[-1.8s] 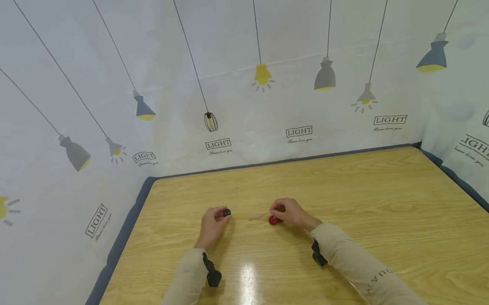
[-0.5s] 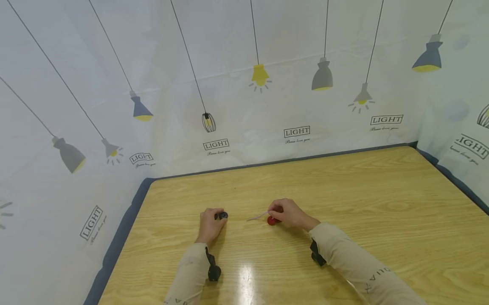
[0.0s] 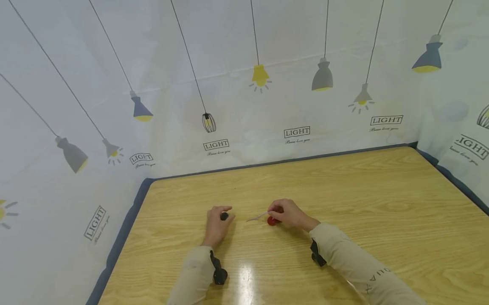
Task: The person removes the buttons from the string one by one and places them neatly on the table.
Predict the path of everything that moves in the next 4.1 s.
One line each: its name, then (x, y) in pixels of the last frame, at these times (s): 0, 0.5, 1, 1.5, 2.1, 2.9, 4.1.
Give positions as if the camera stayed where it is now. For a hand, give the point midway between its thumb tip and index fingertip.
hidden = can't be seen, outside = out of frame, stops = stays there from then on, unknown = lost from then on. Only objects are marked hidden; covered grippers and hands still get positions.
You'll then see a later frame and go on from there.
left hand: (235, 208) (262, 209) (267, 210) stops

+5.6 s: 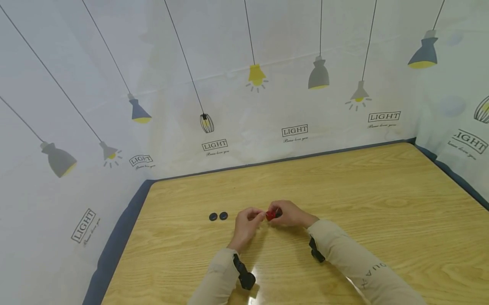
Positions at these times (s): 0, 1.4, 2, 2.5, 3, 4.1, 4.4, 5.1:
red button: (270, 215) (270, 212) (268, 212) (261, 212) (262, 211) (258, 211) (254, 209) (241, 209)
black button: (277, 213) (277, 212) (277, 213) (278, 214) hidden (276, 223) stops
left hand: (264, 210) (267, 211) (269, 212) (265, 210) (265, 209) (261, 209) (257, 208) (244, 208)

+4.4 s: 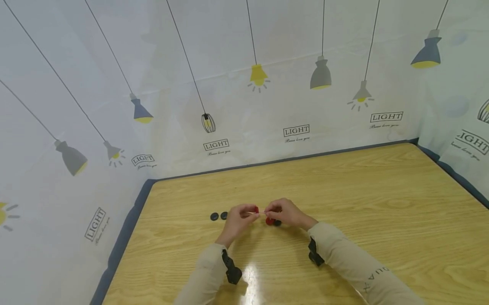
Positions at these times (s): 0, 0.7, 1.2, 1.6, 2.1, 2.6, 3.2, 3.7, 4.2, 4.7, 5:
red button: (255, 209) (242, 209) (235, 209) (232, 213) stops
left hand: (258, 208) (246, 207) (239, 208) (236, 210) (237, 211) (237, 211) (246, 206) (267, 211) (267, 211) (263, 210) (261, 213)
right hand: (265, 211) (270, 212) (273, 213) (275, 213) (274, 213) (273, 213) (272, 212) (268, 211) (267, 212) (266, 216) (265, 216)

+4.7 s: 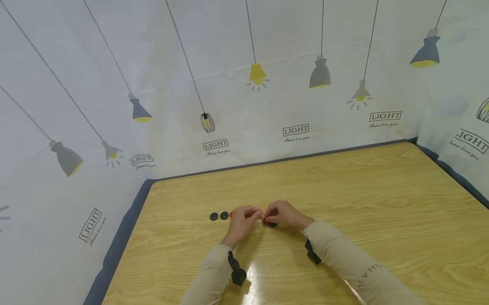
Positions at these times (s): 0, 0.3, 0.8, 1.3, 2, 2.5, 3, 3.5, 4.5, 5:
black button: (273, 225) (271, 225) (272, 225) (269, 225) (267, 222) (268, 219) (267, 216) stops

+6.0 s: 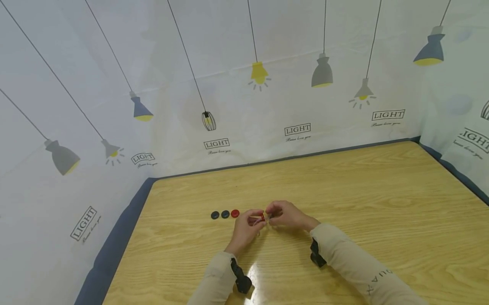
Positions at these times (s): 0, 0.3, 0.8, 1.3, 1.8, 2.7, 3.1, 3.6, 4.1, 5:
red button: (262, 217) (262, 217) (264, 215) (264, 216) (262, 216) (259, 217) (256, 216) (253, 216) (250, 216) (241, 217)
black button: (270, 217) (267, 224) (267, 224) (269, 224) (269, 224) (272, 222) (273, 221) (276, 220) (279, 219) (286, 218)
left hand: (265, 214) (264, 213) (265, 212) (265, 212) (264, 212) (262, 213) (259, 213) (255, 212) (253, 213) (245, 214)
right hand: (267, 214) (265, 213) (265, 214) (265, 214) (265, 214) (267, 214) (270, 212) (274, 211) (278, 211) (286, 210)

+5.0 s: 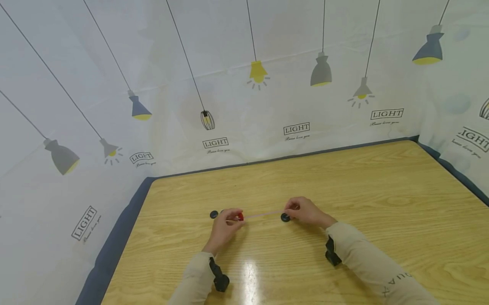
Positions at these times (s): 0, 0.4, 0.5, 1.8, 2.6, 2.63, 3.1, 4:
pink string: (264, 215) (262, 215) (261, 215) (277, 223) stops
left hand: (244, 213) (239, 213) (238, 213) (247, 208) (248, 208) (248, 208) (259, 206) (280, 210)

